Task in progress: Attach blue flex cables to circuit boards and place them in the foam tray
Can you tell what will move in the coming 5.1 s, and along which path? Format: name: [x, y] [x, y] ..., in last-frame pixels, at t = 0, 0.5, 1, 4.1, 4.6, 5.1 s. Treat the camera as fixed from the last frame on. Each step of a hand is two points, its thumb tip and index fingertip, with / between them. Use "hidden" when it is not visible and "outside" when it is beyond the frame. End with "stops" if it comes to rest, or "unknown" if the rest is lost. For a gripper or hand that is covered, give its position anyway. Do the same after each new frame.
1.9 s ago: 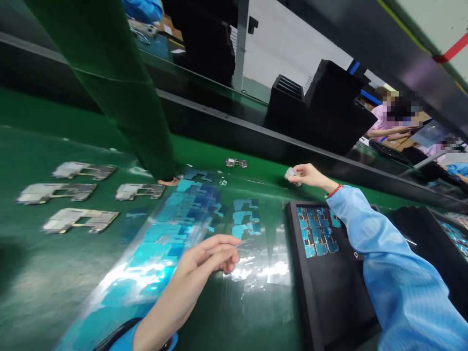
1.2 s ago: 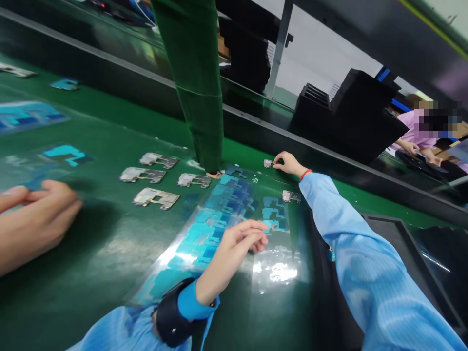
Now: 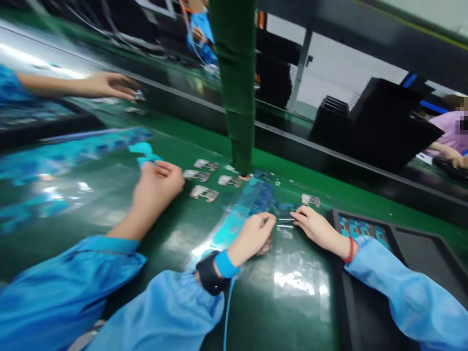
silver shielded circuit board: [265, 246] [269, 248] hidden [307, 237] stops
blue flex cable film: [286, 220] [307, 224] [309, 232] [307, 240] stops
right hand: [294, 223]/[289, 219] [310, 231]/[300, 239] [311, 245]/[308, 245] [320, 249]/[322, 249] stops

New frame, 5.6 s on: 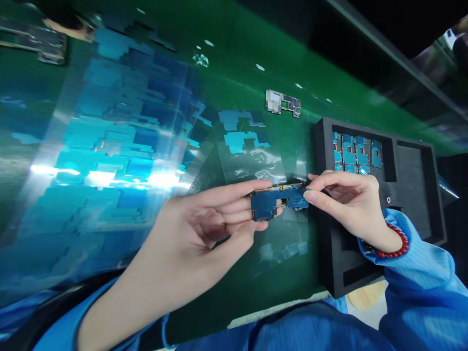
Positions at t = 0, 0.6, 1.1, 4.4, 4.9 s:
left hand: [270, 219]/[275, 186] [268, 217]/[273, 185] [273, 208]/[270, 186] unknown

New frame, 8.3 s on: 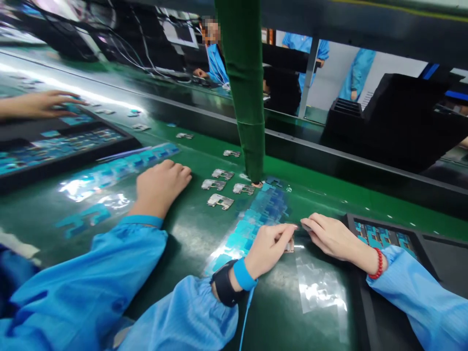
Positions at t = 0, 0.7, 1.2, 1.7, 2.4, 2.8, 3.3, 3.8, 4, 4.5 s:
silver shielded circuit board: [288, 244] [292, 252] [288, 256] [284, 261] [287, 250] [299, 250] [294, 243] [297, 267] [302, 275] [298, 252]
blue flex cable film: [306, 227] [321, 220] [314, 216] [312, 242] [326, 235] [327, 241] [327, 239] [321, 281] [320, 294] [322, 250]
left hand: [295, 226]/[294, 243] [302, 233]/[297, 250] [296, 226]/[300, 251] [302, 245]/[314, 241] [297, 244]/[304, 248] [307, 244]/[304, 241] [303, 240]/[300, 238] [309, 273]/[314, 263] [309, 286]/[321, 288] [313, 252]/[319, 238]
right hand: [310, 234]/[303, 227] [320, 218]/[316, 232] [320, 225]/[314, 225] [316, 262]/[314, 233] [343, 241]/[341, 241] [340, 246]/[341, 246] [340, 241]/[340, 240] [323, 267]/[315, 249] [320, 268]/[313, 251] [324, 253]/[326, 257]

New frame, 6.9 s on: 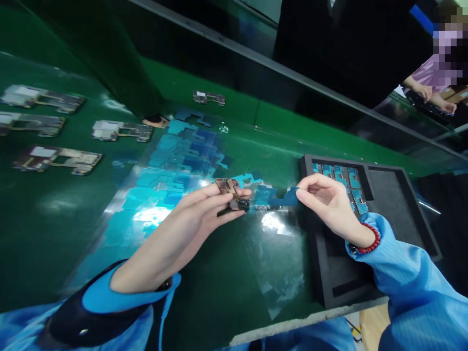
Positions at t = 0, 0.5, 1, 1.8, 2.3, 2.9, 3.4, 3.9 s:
silver shielded circuit board: [233, 194] [233, 216] [234, 238] [240, 207] [252, 207] [265, 211] stops
blue flex cable film: [276, 197] [279, 215] [268, 220] [290, 185] [279, 204] [267, 211] stops
left hand: [244, 188]/[246, 192] [242, 213]/[254, 212] [240, 240]/[262, 197] [254, 202]/[249, 195] [261, 215]/[261, 197] [261, 232]/[268, 199] [259, 232]/[265, 200] [256, 233]/[265, 201]
right hand: [296, 192]/[299, 194] [293, 205]/[285, 208] [268, 198]/[260, 171] [314, 186]/[299, 185] [294, 196]/[296, 195] [283, 203]/[288, 201] [281, 203]/[285, 202] [280, 204]/[285, 204]

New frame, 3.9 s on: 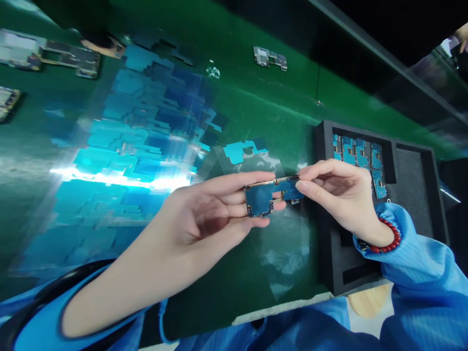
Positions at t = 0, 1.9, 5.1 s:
silver shielded circuit board: [271, 59] [271, 59] [339, 95]
left hand: [262, 221]/[274, 179] [272, 202]/[265, 178] [237, 169]/[244, 168]
right hand: [297, 186]/[302, 186] [294, 188]/[300, 187] [335, 93]/[339, 94]

